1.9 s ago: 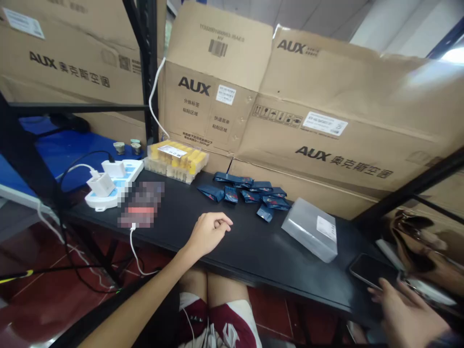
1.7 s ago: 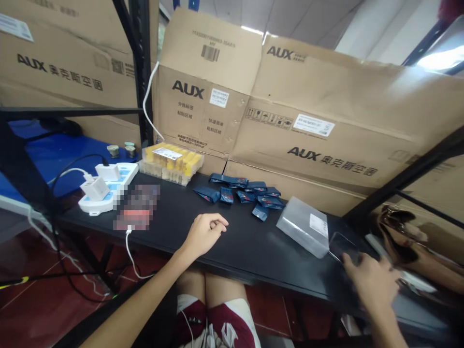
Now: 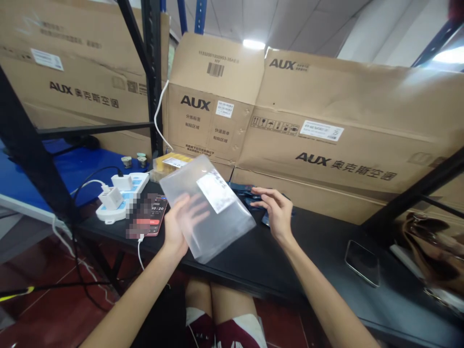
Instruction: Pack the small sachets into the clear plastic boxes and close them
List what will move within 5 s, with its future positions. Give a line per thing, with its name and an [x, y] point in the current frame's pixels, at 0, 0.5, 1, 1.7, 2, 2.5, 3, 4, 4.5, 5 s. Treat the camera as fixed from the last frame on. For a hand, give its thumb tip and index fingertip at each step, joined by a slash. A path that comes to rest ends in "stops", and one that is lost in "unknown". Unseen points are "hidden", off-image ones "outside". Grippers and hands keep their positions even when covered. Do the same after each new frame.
clear plastic box with white label: [207, 208] [199, 205] [205, 199] [245, 206] [261, 217] [318, 283] [249, 205] [245, 195] [242, 194] [248, 201]
dark blue sachet: hidden hidden [264, 216] [290, 230] [301, 240] [266, 241] [216, 201] [213, 200] [210, 199] [216, 203]
dark blue sachet: [266, 220] [266, 220] hidden hidden hidden hidden hidden [271, 244] [265, 248] [271, 242]
left hand: [193, 199]/[191, 195] [181, 201]/[188, 203] [188, 200]/[191, 202] [231, 208]/[221, 207] [246, 221]/[227, 206] [261, 239]/[246, 239] [218, 197]/[217, 202] [210, 197]/[215, 201] [209, 197]/[215, 200] [213, 199]/[219, 204]
right hand: [255, 198]/[247, 194] [224, 206]/[227, 199] [268, 233]/[278, 210] [285, 243]/[297, 215] [285, 252]/[297, 226] [271, 227]/[266, 217] [294, 227]/[285, 218] [278, 244]/[263, 227] [269, 254]/[259, 236] [277, 258]/[267, 235]

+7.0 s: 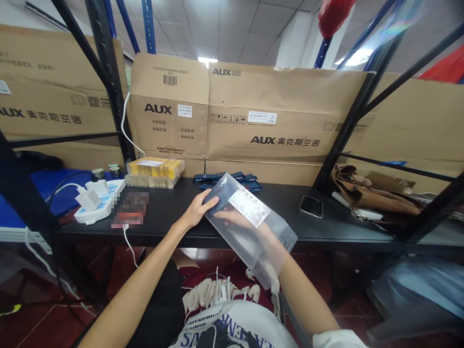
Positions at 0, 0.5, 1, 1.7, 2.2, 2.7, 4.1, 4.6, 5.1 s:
clear plastic box with white label: [250, 226] [247, 220] [249, 223] [242, 204] [211, 172] [223, 185] [242, 203] [202, 172] [221, 183]
dark blue sachet: hidden hidden hidden hidden [245, 186] hidden [219, 191] hidden hidden
dark blue sachet: hidden hidden hidden hidden hidden hidden hidden [247, 188] [262, 187]
left hand: [218, 196]/[223, 195] [216, 193]/[220, 191] [220, 197]/[221, 195] [211, 187]/[209, 191] [190, 181]/[191, 184] [200, 184]/[198, 187] [215, 190]/[213, 188] [183, 177]/[184, 180] [204, 183]/[200, 188]
right hand: [209, 215]/[220, 222] [234, 215]/[224, 212] [216, 212]/[216, 204] [235, 199]/[227, 195] [253, 198]/[245, 188] unknown

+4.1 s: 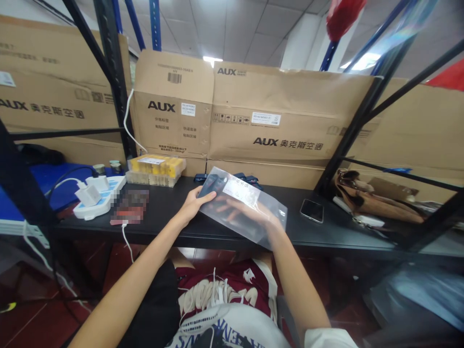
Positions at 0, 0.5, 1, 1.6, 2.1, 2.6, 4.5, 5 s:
clear plastic box with white label: [242, 205] [203, 172] [222, 184] [216, 184] [214, 183] [222, 193] [214, 189] [207, 186]
dark blue sachet: hidden [248, 190] [263, 190] [257, 189] [258, 182] [251, 186] hidden hidden
left hand: [215, 191]/[213, 189] [184, 176]/[185, 179] [205, 183]/[200, 188] [200, 190]/[190, 190] [199, 183]/[194, 187] [207, 192]/[201, 192] [204, 191]/[192, 187] [198, 189]/[187, 186]
right hand: [226, 197]/[217, 197] [252, 195]/[245, 191] [258, 195]/[255, 190] [253, 191]/[253, 187] [246, 187]/[250, 181] [251, 190]/[250, 178] [226, 193]/[223, 191] [251, 174]/[251, 159]

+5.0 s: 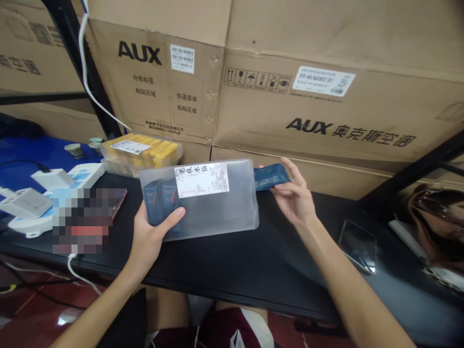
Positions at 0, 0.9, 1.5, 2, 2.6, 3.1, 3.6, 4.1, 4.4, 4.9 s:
clear plastic box with white label: [199, 199] [229, 213] [177, 173] [174, 156] [208, 184] [208, 189] [209, 197] [213, 208] stops
dark blue sachet: [268, 177] [210, 221] hidden hidden [193, 207] [196, 209] [200, 213] hidden hidden hidden
dark blue sachet: hidden hidden [214, 200] [235, 213] [276, 173] [273, 176] [251, 192] [235, 205] [230, 213] [221, 211]
left hand: [182, 207]/[170, 195] [197, 221]/[184, 201] [165, 193]/[160, 188] [159, 201]/[166, 201] [179, 205]/[180, 199] [182, 208]/[180, 198] [187, 212]/[180, 201] [192, 218]/[183, 201] [196, 220]/[184, 198] [175, 197]/[185, 197]
right hand: [274, 186]/[279, 158] [245, 198]/[236, 193] [217, 211]/[207, 195] [236, 220]/[227, 203] [277, 184]/[289, 162] [274, 191]/[287, 168] [250, 205]/[256, 189] [247, 215]/[252, 200] [238, 221]/[239, 203] [235, 207]/[241, 211]

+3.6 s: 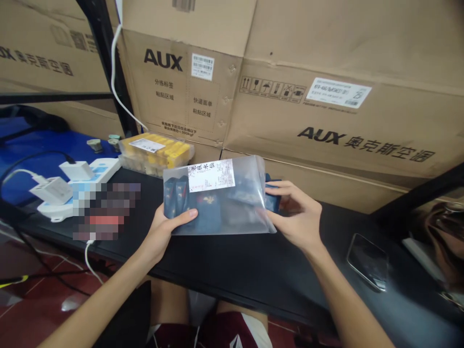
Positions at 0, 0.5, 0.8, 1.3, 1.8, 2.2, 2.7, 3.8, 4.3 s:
clear plastic box with white label: [218, 197] [221, 208] [224, 210] [224, 207] [234, 234] [233, 221] [227, 225] [197, 177] [183, 167]
dark blue sachet: [260, 196] [243, 207] [237, 215] [229, 212] [230, 247] [218, 234] [216, 234] hidden hidden
left hand: [197, 210]/[189, 200] [201, 216]/[192, 199] [204, 219]/[193, 197] [186, 195]/[193, 196] [196, 205]/[203, 203] [192, 200]/[200, 199] [193, 200]/[199, 205] [161, 188]/[166, 184] [153, 192]/[154, 187]
right hand: [257, 208]/[264, 193] [255, 218]/[260, 203] [245, 223]/[247, 205] [243, 209]/[248, 214] [228, 269]/[212, 243] [233, 232]/[219, 217] [223, 250]/[211, 227] [285, 188]/[277, 187] [241, 187]/[239, 177]

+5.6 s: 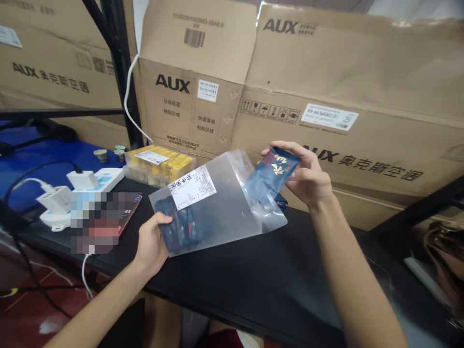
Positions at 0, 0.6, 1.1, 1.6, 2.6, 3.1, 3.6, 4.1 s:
clear plastic box with white label: [215, 203] [218, 203] [194, 192] [183, 188] [190, 190] [197, 194] [196, 197] [204, 195]
dark blue sachet: [271, 175] [244, 191] [201, 203] [179, 205] [184, 208] [189, 212] [190, 211] [186, 219]
dark blue sachet: hidden hidden hidden [226, 197] [225, 220] [246, 170] [246, 172] [264, 166]
left hand: [171, 217]/[178, 203] [175, 218]/[181, 209] [163, 212]/[168, 200] [157, 213]/[162, 199] [160, 215]/[164, 202] [163, 217]/[168, 206] stops
right hand: [283, 173]/[274, 146] [257, 197]/[252, 164] [251, 158]/[250, 168] [225, 204]/[229, 202] [221, 217]/[212, 202] [239, 185]/[238, 164] [251, 188]/[250, 149] [266, 179]/[264, 145]

